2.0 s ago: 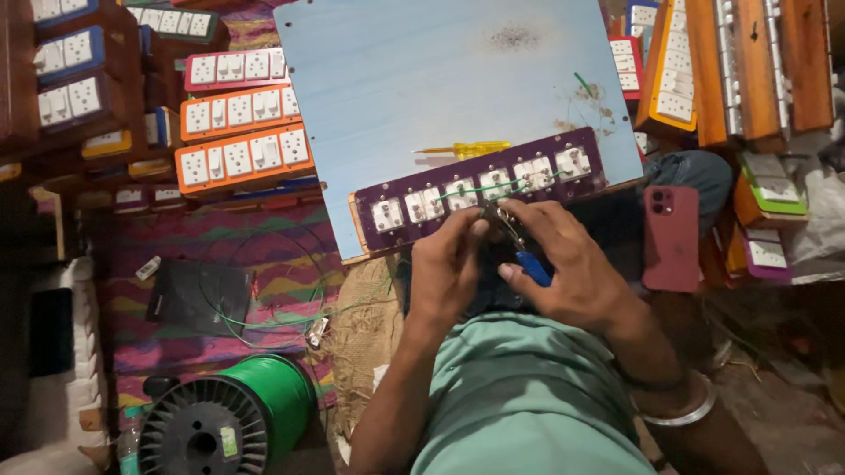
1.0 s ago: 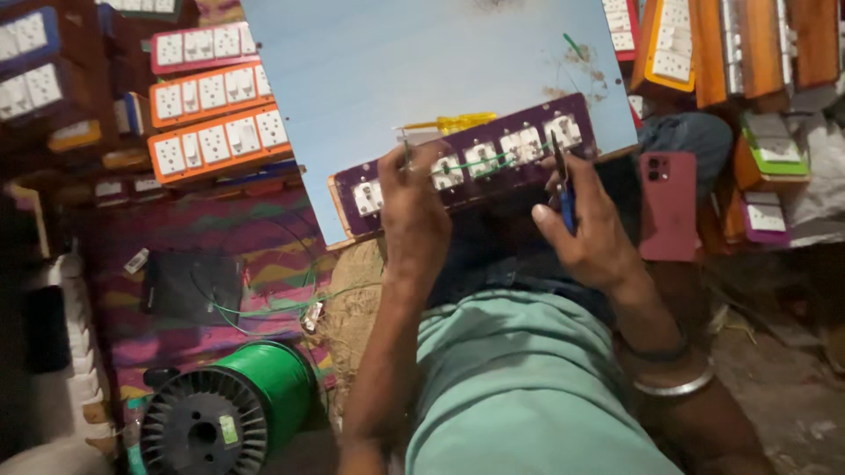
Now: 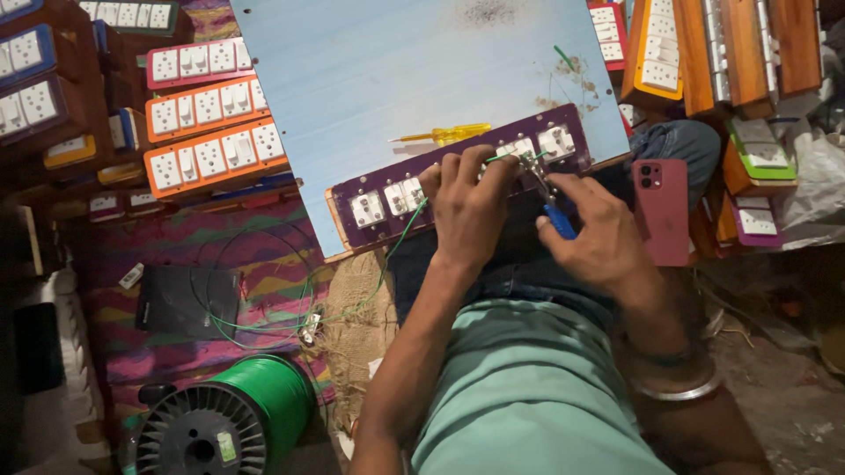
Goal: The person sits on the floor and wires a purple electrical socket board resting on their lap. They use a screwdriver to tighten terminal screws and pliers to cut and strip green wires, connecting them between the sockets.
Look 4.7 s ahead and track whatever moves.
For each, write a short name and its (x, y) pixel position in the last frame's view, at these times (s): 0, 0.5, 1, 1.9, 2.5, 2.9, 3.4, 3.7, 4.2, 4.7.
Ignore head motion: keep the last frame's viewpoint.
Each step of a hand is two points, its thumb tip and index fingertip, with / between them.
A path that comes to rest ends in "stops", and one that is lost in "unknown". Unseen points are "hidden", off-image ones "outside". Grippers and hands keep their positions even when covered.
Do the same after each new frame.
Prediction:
blue-handled pliers: (552, 208) (760, 129) (666, 109) (520, 78) stops
yellow screwdriver: (448, 133) (448, 133) (448, 133) (526, 171) (513, 170) (506, 169) (483, 183) (484, 184) (485, 186) (558, 191)
long green wire: (403, 234) (407, 230) (386, 246) stops
left hand: (512, 171)/(510, 163) (501, 181)/(505, 173) (474, 189)/(468, 188) (481, 181)/(460, 178) (475, 181)/(461, 179) (475, 182)/(461, 179) (478, 190)/(467, 180) (473, 187)/(468, 175) (471, 194)/(473, 186) (481, 194)/(468, 187)
right hand: (539, 222)/(549, 174) (572, 187)/(597, 129) unknown

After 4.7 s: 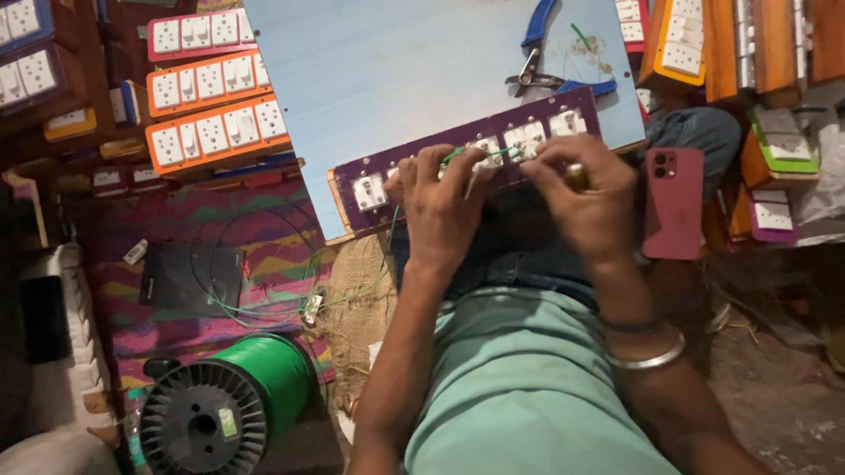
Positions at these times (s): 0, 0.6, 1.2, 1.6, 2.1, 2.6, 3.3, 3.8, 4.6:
yellow screwdriver: (572, 172) (522, 184) (508, 183) (547, 142) (517, 146) (503, 149) (477, 165) (483, 148) (487, 137)
right hand: (533, 158)/(550, 148) (509, 179)/(506, 161) (505, 170)/(489, 152) (554, 141)/(577, 116) (543, 150)/(537, 92) (538, 144)/(539, 79) (490, 162)/(456, 109) (486, 166)/(453, 106) (485, 154)/(464, 84)

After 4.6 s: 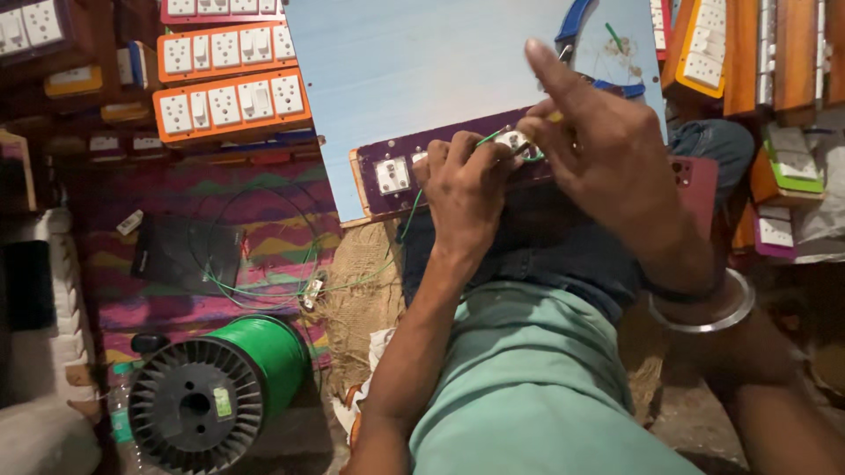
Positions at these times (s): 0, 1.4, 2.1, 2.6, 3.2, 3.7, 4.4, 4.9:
yellow screwdriver: (544, 128) (550, 125) (534, 163) (514, 150) (546, 157) (543, 164) (536, 168) (534, 166)
long green wire: (411, 214) (367, 260) (362, 268) (371, 218) (367, 233) (367, 216) stops
left hand: (510, 161)/(504, 157) (465, 176)/(454, 159) (437, 178)/(441, 168) (452, 171)/(455, 159) (444, 174)/(441, 156) (448, 175)/(453, 166) (453, 175)/(454, 168) (446, 182)/(457, 168)
right hand: (524, 149)/(517, 75) (534, 131)/(540, 94) (527, 164)/(555, 142) (500, 161)/(540, 132) (520, 161)/(549, 143) (513, 167)/(535, 151) (517, 164)/(539, 145) (516, 163)/(536, 143)

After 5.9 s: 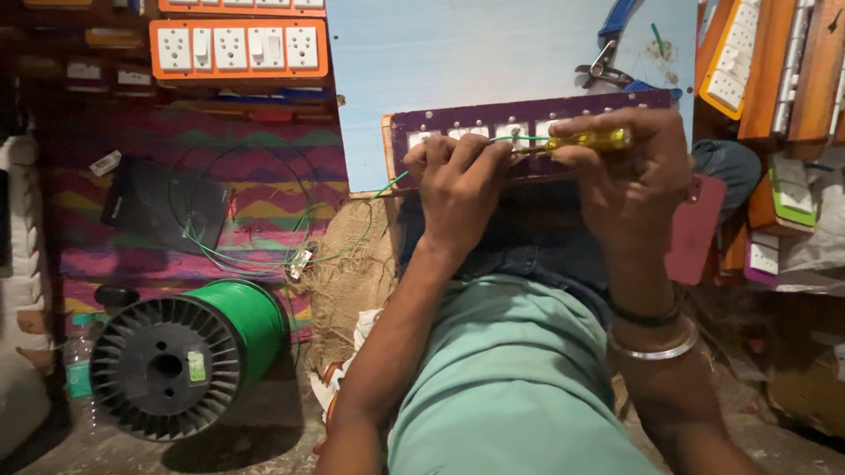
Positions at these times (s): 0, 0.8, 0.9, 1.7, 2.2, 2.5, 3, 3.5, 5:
yellow screwdriver: (574, 142) (531, 147) (537, 151) (572, 130) (569, 150) (569, 149) (561, 154) (550, 148) (556, 136)
right hand: (560, 148)/(598, 127) (531, 149)/(528, 95) (537, 148)/(518, 105) (579, 134)/(613, 44) (586, 146)/(642, 47) (581, 139)/(612, 67) (569, 147)/(599, 82) (540, 161)/(534, 85) (541, 151)/(544, 70)

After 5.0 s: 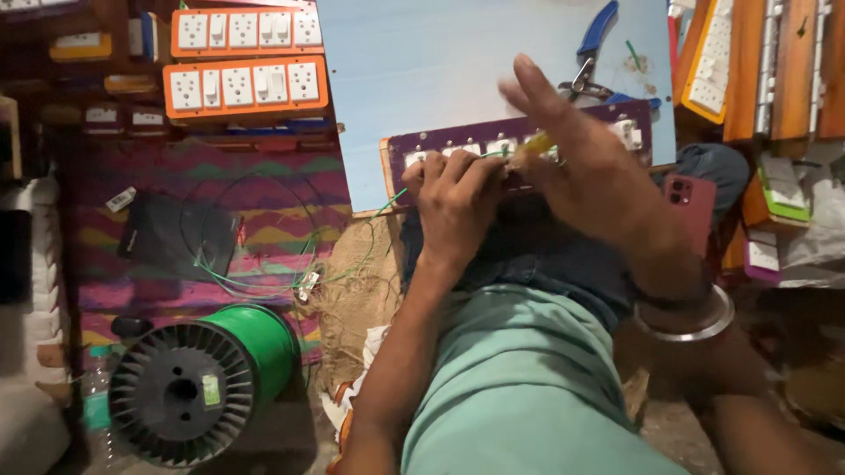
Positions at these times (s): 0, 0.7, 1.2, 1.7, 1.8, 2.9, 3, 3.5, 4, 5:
blue-handled pliers: (594, 66) (594, 66) (594, 66) (594, 66) (594, 66) (561, 203) (515, 226) (508, 217) (540, 231) (559, 215)
yellow screwdriver: (535, 146) (527, 171) (532, 164) (554, 55) (525, 75) (524, 110) stops
long green wire: (393, 201) (396, 197) (397, 199) (389, 234) (391, 234) (378, 238) (381, 239) (387, 250) (399, 262) (372, 270)
left hand: (503, 169)/(501, 163) (499, 172)/(496, 160) (506, 163)/(500, 154) (481, 184)/(476, 174) (479, 184)/(474, 176) (467, 182)/(472, 163) (467, 183)/(473, 163) (468, 179)/(470, 159) (483, 192)/(492, 174) (425, 163)/(419, 143)
right hand: (520, 162)/(515, 86) (539, 185)/(528, 111) (531, 172)/(510, 107) (570, 48)/(571, 36) (551, 71)/(554, 52) (543, 227)/(530, 179) (503, 247)/(486, 215) (494, 239)/(485, 217) (513, 250)/(521, 184) (535, 225)/(553, 170)

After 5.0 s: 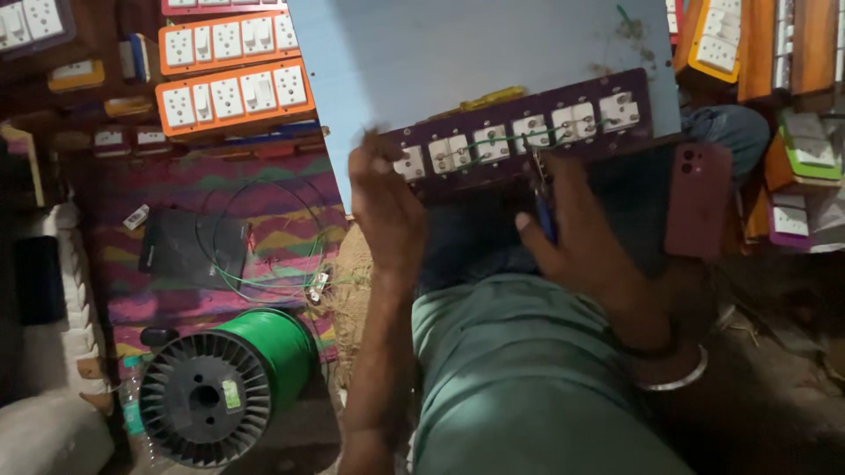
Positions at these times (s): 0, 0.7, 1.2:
blue-handled pliers: (543, 205) (540, 202) (532, 185)
long green wire: (354, 277) (382, 200) (389, 193)
left hand: (399, 160)/(390, 141) (490, 150)/(488, 140) (499, 153)/(494, 143)

